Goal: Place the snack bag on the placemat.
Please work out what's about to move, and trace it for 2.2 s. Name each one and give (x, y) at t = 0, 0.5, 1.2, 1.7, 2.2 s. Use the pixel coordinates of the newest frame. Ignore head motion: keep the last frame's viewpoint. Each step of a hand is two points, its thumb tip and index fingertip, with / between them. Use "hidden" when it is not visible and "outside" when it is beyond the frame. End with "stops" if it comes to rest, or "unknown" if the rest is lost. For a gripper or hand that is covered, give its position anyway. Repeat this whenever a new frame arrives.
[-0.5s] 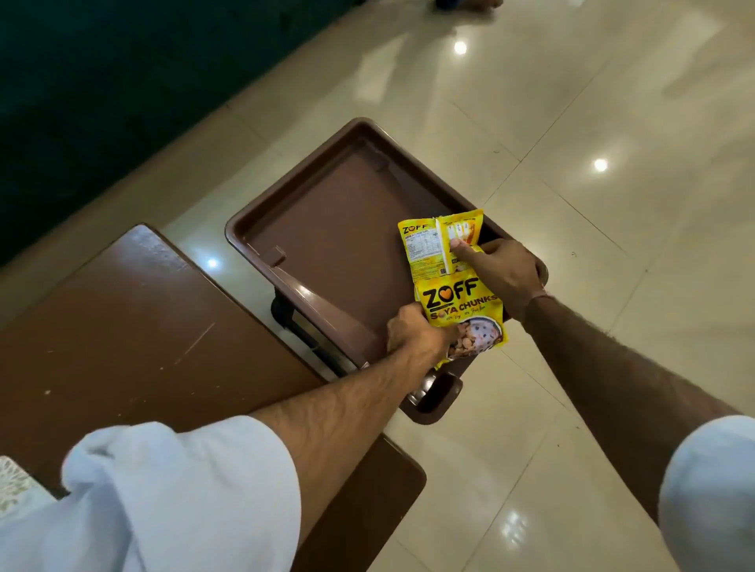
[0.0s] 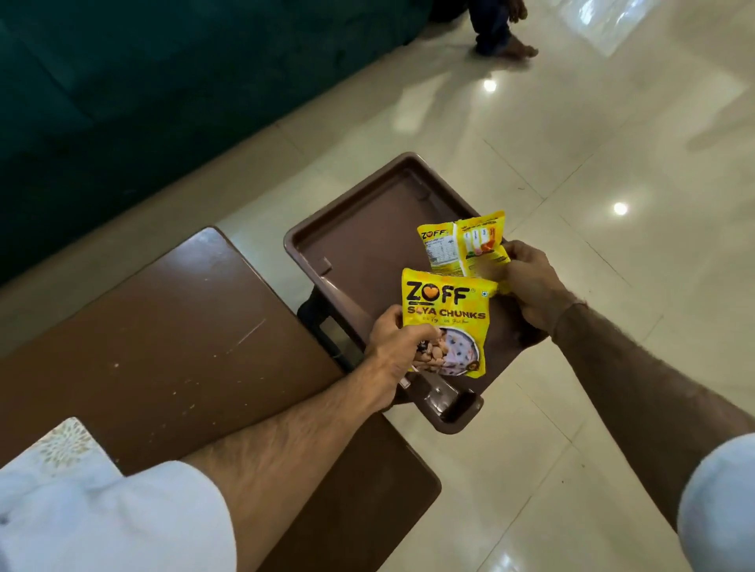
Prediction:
yellow Zoff soya chunks bag: (446, 322) (218, 345) outside outside outside
yellow Zoff soya chunks bag: (466, 251) (333, 249) outside outside outside
left hand: (438, 335)/(426, 319) (215, 371)/(217, 349) outside outside outside
right hand: (475, 271)/(484, 258) (342, 260)/(355, 227) outside outside outside

